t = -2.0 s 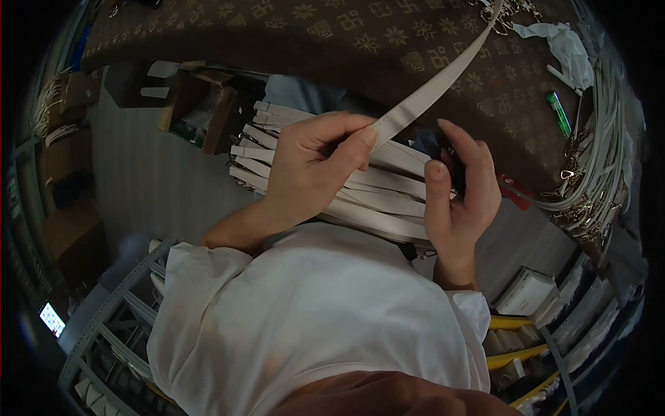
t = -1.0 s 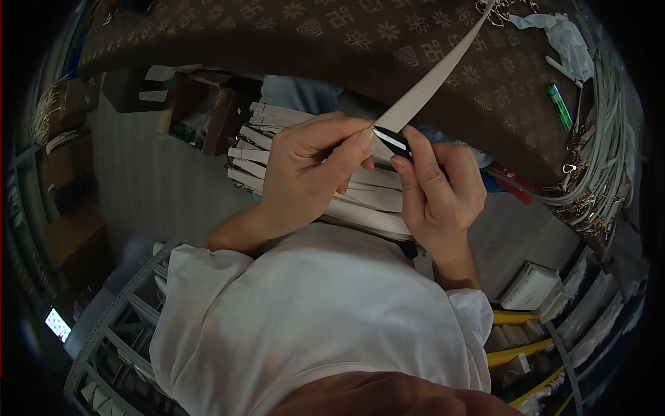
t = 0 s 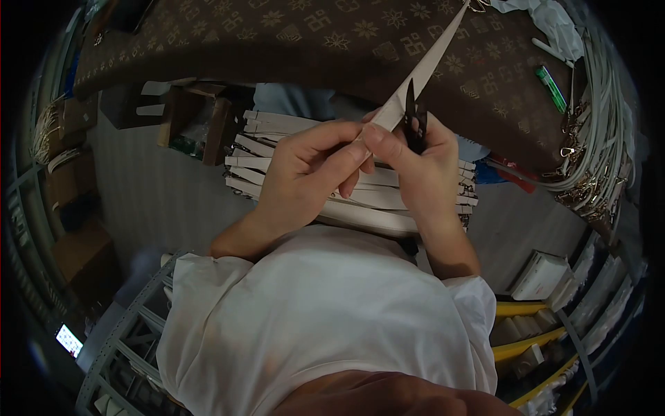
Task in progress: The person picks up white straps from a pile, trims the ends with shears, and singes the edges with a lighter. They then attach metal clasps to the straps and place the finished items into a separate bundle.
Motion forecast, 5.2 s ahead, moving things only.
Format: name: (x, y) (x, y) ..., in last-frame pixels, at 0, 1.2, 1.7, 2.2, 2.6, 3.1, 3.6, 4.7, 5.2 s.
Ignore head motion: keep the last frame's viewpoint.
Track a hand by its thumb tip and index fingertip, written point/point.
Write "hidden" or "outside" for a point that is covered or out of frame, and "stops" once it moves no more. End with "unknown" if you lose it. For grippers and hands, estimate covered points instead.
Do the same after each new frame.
white strap with metal clasps: (421, 73) (410, 60) (408, 60) (408, 61) (408, 60) (399, 61) stops
black thread snips: (415, 116) (420, 102) (412, 103) (414, 103) (408, 106) (425, 122) (391, 154) (395, 144) (405, 138)
left hand: (356, 147)/(376, 138) (367, 155)/(377, 152) (366, 153)/(372, 153) (367, 152)/(373, 153) (365, 148)/(370, 151) (363, 151)/(377, 144) (363, 152)/(373, 149) (363, 150)/(374, 142) (366, 149)/(378, 141)
right hand: (379, 123)/(368, 125) (395, 112)/(391, 136) (389, 112)/(380, 125) (392, 113)/(383, 126) (390, 114)/(377, 127) (411, 135)/(414, 111) (391, 170)/(404, 139) (393, 162)/(406, 132) (396, 154)/(415, 126)

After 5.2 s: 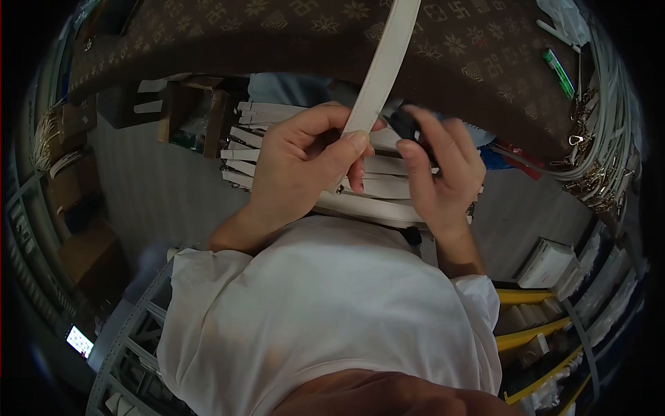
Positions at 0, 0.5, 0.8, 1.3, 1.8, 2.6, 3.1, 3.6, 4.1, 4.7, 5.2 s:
white strap with metal clasps: (394, 47) (408, 64) (398, 152) (352, 197) hidden hidden hidden hidden hidden hidden hidden
white strap with metal clasps: hidden hidden hidden hidden outside (378, 25) (348, 39) (351, 44) stops
black thread snips: (403, 125) (521, 5) (599, 160) (488, 248) (430, 183) (407, 55) (393, 112) (374, 121) (372, 124) (409, 113) (396, 82)
left hand: (360, 138)/(373, 129) (293, 198)/(304, 187) (230, 196)/(235, 179) (243, 195)/(248, 186) outside (334, 154)/(346, 130) (330, 143)/(347, 127) (329, 138)/(343, 119) (328, 140)/(340, 118) (324, 134)/(343, 119) (323, 146)/(343, 137)
right hand: (394, 143)/(413, 112) outside (578, 141)/(573, 131) (479, 245)/(486, 249) (424, 194)/(418, 176) (370, 70)/(349, 80) (361, 122)/(353, 102) (378, 141)/(386, 105) (381, 137)/(385, 107) (389, 114)/(391, 89) (361, 88)/(351, 98)

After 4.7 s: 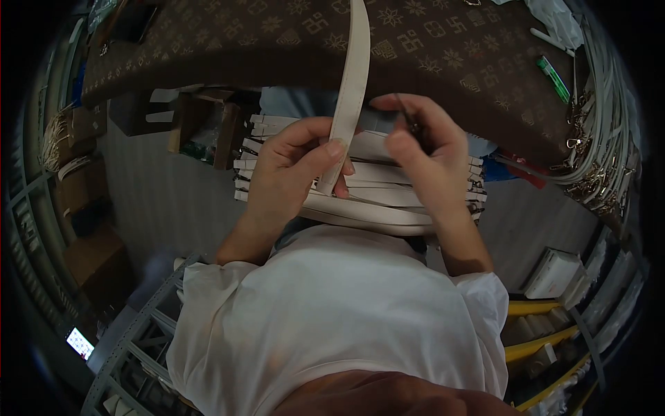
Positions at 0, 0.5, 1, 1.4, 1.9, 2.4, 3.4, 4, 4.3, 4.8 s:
white strap with metal clasps: (357, 62) (358, 63) (347, 70) (346, 69) (352, 70) (390, 62) (382, 64) (355, 37) (347, 36) (349, 34)
black thread snips: (412, 123) (399, 95) (389, 114) (386, 117) (390, 114) (387, 104) (389, 147) (331, 126) (326, 125) (325, 124)
left hand: (335, 142)/(352, 129) (334, 153)/(352, 145) (335, 154)/(350, 146) (336, 154)/(351, 149) (335, 143)/(362, 153) (343, 156)/(346, 143) (339, 171)/(348, 137) (285, 166)/(303, 139) (280, 166)/(300, 135) (278, 164)/(298, 132)
right hand: (393, 123)/(395, 101) (368, 100)/(359, 110) (353, 118)/(349, 122) (359, 122)/(355, 126) (365, 121)/(356, 130) (359, 116)/(359, 107) (391, 165)/(397, 129) (354, 141)/(331, 101) (349, 140)/(323, 107) (349, 137)/(324, 101)

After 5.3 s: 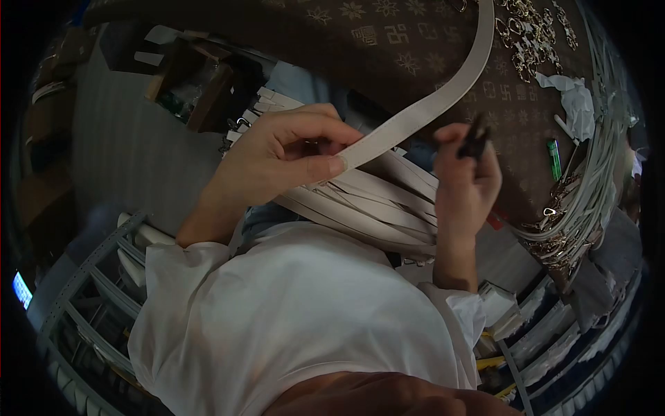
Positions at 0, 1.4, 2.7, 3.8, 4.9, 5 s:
white strap with metal clasps: hidden hidden hidden (505, 66) (499, 86) (496, 82)
black thread snips: (475, 139) (489, 92) (478, 234) (502, 117) (517, 129) (521, 127)
left hand: (342, 169)/(363, 148) (330, 209)/(347, 200) unknown
right hand: (459, 157)/(446, 133) (452, 81)/(440, 78) (467, 229)/(460, 229) (489, 110)/(477, 122) (499, 127)/(477, 136) (509, 135)/(487, 123)

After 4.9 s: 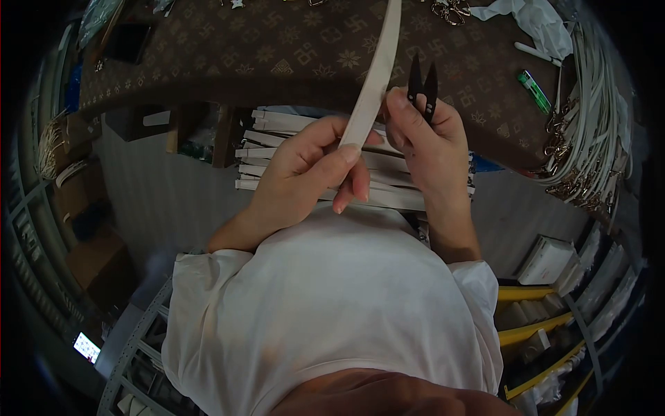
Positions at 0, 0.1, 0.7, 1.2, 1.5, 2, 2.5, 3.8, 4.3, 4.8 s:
white strap with metal clasps: (382, 60) (376, 59) (375, 58) (375, 60) (377, 59) (386, 59) (375, 60) (357, 63) (356, 62) (351, 59)
black thread snips: (422, 89) (425, 85) (381, 136) (378, 137) (425, 128) (411, 104) (404, 104) (375, 137) (373, 133) (379, 123)
left hand: (353, 152)/(377, 147) (348, 145)/(371, 135) (340, 143)/(364, 131) (337, 143)/(363, 134) (338, 143)/(367, 137) (342, 152)/(366, 156) (339, 147)/(366, 145) (329, 146)/(356, 136) (328, 144)/(355, 136) (329, 141)/(351, 152)
right hand: (397, 99)/(381, 116) (408, 101)/(390, 99) (382, 155)/(391, 119) (380, 156)/(389, 121) (391, 141)/(411, 107) (366, 113)/(361, 117) (373, 105)/(361, 124) (376, 155)/(382, 123) (372, 149)/(382, 121) (361, 128)/(363, 120)

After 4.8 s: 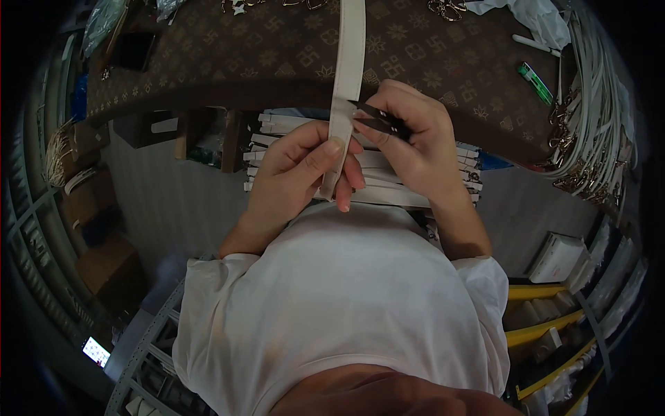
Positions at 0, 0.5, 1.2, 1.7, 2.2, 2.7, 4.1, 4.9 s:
white strap with metal clasps: (350, 58) (337, 57) (347, 71) (359, 70) (373, 54) (363, 76) (357, 78) (358, 51)
black thread snips: (381, 120) (482, 95) (397, 98) (376, 128) (446, 64) (446, 64) (446, 64) hidden
green lighter: (535, 83) (535, 83) (535, 83) (535, 83) (531, 77) (404, 145) (546, 79) (565, 82)
left hand: (333, 138)/(355, 149) (322, 121)/(366, 123) (350, 166)/(349, 146) (347, 159)/(353, 136) (342, 142)/(361, 123) (350, 169)/(342, 147) (341, 174)/(350, 147) (299, 188)/(306, 182)
right hand: (364, 125)/(365, 117) (457, 94)/(448, 96) (383, 115)/(391, 101) (371, 145)/(383, 118) (535, 85)/(539, 73) (401, 150)/(394, 154) (490, 84)/(501, 68) (377, 6)/(357, 10)

